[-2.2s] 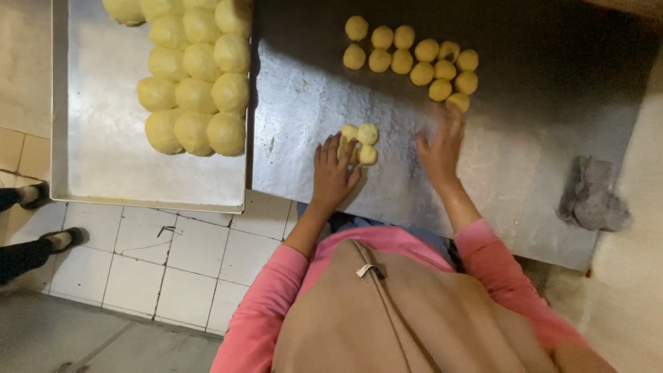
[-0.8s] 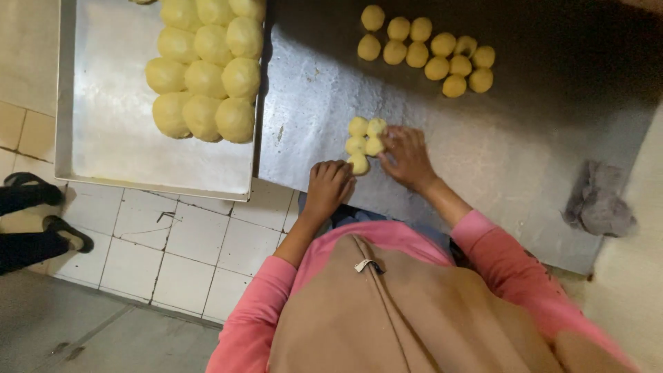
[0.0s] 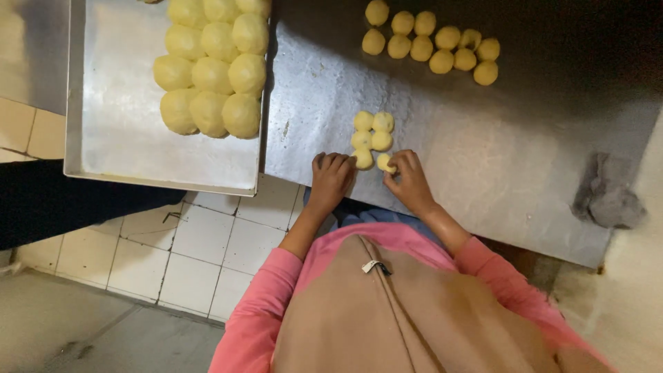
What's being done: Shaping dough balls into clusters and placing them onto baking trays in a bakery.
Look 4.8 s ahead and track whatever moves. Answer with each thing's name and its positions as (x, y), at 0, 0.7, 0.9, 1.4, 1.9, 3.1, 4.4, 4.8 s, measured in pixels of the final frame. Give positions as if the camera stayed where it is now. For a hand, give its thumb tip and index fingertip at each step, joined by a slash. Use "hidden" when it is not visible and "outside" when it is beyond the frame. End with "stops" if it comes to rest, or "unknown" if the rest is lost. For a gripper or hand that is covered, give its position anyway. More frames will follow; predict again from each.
left hand: (354, 170)/(356, 157) (370, 125)/(382, 116) (369, 125)/(385, 121) (374, 126)/(386, 111) (369, 123)/(381, 112) unknown
right hand: (387, 174)/(390, 166) (402, 132)/(398, 115) (400, 129)/(393, 113) (395, 123)/(383, 109) (388, 129)/(382, 113) unknown

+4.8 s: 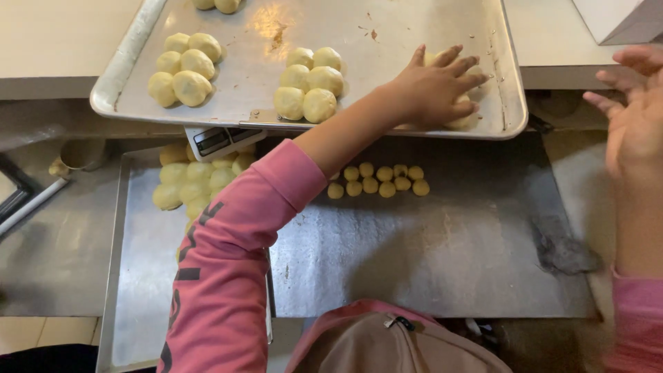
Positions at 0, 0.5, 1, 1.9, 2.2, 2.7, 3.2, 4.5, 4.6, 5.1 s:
cluster of yellow dough balls: (452, 88) (455, 138) (455, 138) hidden hidden hidden hidden hidden hidden hidden
cluster of yellow dough balls: (418, 180) (418, 180) (425, 226) (391, 288) (394, 308) (386, 310) (386, 310) (386, 310) (386, 310) (390, 315)
left hand: (478, 103)/(485, 75) (491, 122)/(482, 93) unknown
right hand: outside/(631, 54) (474, 208)/(471, 201) (414, 248)/(414, 226) (404, 312)/(382, 300) (398, 333)/(394, 301) (414, 263)/(419, 246) (415, 252)/(417, 234) (404, 335)/(383, 322) (411, 336)/(395, 318) (398, 340)/(396, 320)

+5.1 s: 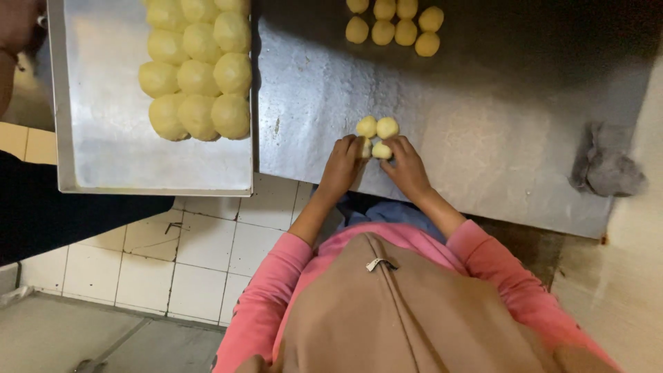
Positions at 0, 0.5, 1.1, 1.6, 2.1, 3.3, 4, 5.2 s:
cluster of yellow dough balls: (376, 137) (377, 134) (388, 131) (367, 144) (367, 144) (370, 147) (378, 153) (367, 135)
left hand: (367, 158)/(364, 136) (370, 154)/(362, 129) (383, 123)/(382, 131) (341, 160)/(336, 137) (298, 169)/(293, 156) (362, 181)/(355, 162) (364, 142)/(373, 131) (363, 136)/(362, 118)
right hand: (382, 161)/(383, 141) (393, 149)/(396, 130) (389, 131)/(385, 117) (404, 60)/(418, 29) (423, 44)/(429, 19) (379, 181)/(383, 154) (386, 144)/(381, 125) (370, 140)/(372, 117)

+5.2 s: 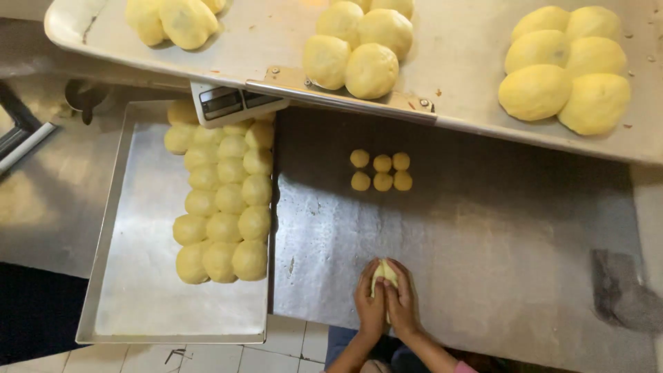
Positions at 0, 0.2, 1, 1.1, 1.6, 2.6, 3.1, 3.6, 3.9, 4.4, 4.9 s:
cluster of yellow dough balls: (383, 280) (378, 266) outside outside outside outside outside hidden hidden hidden hidden
cluster of yellow dough balls: (402, 171) (402, 171) (402, 171) (402, 171) (402, 171) (402, 171) (402, 171) (402, 171) (402, 171) (406, 164) (417, 164)
left hand: (379, 280)/(378, 263) (371, 266)/(368, 248) unknown
right hand: (386, 284)/(386, 262) (379, 269)/(380, 246) unknown

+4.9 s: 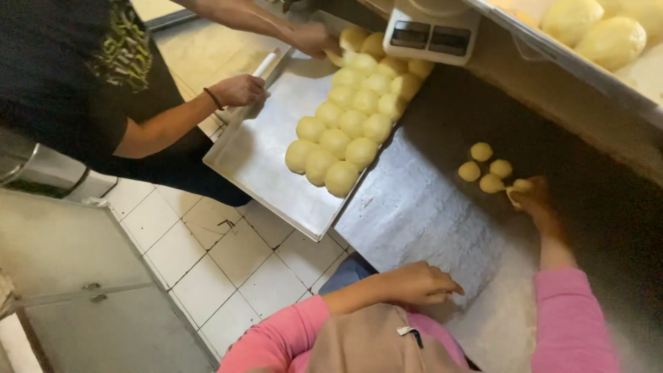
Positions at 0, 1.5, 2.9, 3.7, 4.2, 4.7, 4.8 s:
cluster of yellow dough balls: (520, 192) (487, 225) (470, 237) (481, 239) (480, 218) stops
left hand: (444, 295)/(459, 291) (448, 241)/(465, 224) (437, 254)/(451, 236) (467, 239)/(477, 222) (489, 179)/(493, 147) (470, 162)/(468, 154) (467, 197)/(469, 191)
right hand: (514, 194)/(527, 182) (462, 248)/(475, 228) (464, 262)/(450, 247) (454, 267)/(474, 243) (471, 257)/(491, 243) (482, 267)/(493, 253) (484, 269)/(493, 256)

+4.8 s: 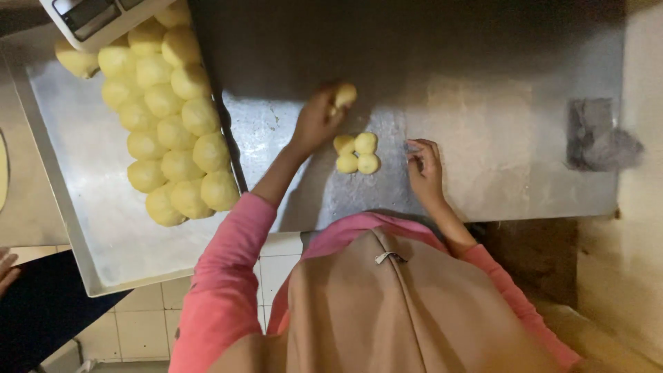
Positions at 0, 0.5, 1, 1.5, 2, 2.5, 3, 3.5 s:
cluster of yellow dough balls: (356, 153) (356, 153) (393, 157) (394, 161) (391, 161) (392, 158) (391, 158) (387, 155)
left hand: (345, 113)/(342, 105) (388, 187)/(392, 166) (383, 176)/(383, 163) (384, 178)/(381, 171) (381, 178)/(386, 167) (379, 159)/(373, 141) (370, 145)/(384, 138) (376, 145)/(376, 129)
right hand: (411, 158)/(408, 142) (412, 171)/(407, 158) (401, 180)/(401, 165) (398, 179)/(399, 165) (397, 181)/(399, 167) (403, 175)/(407, 152) (396, 142)/(384, 133) (389, 137)/(375, 128)

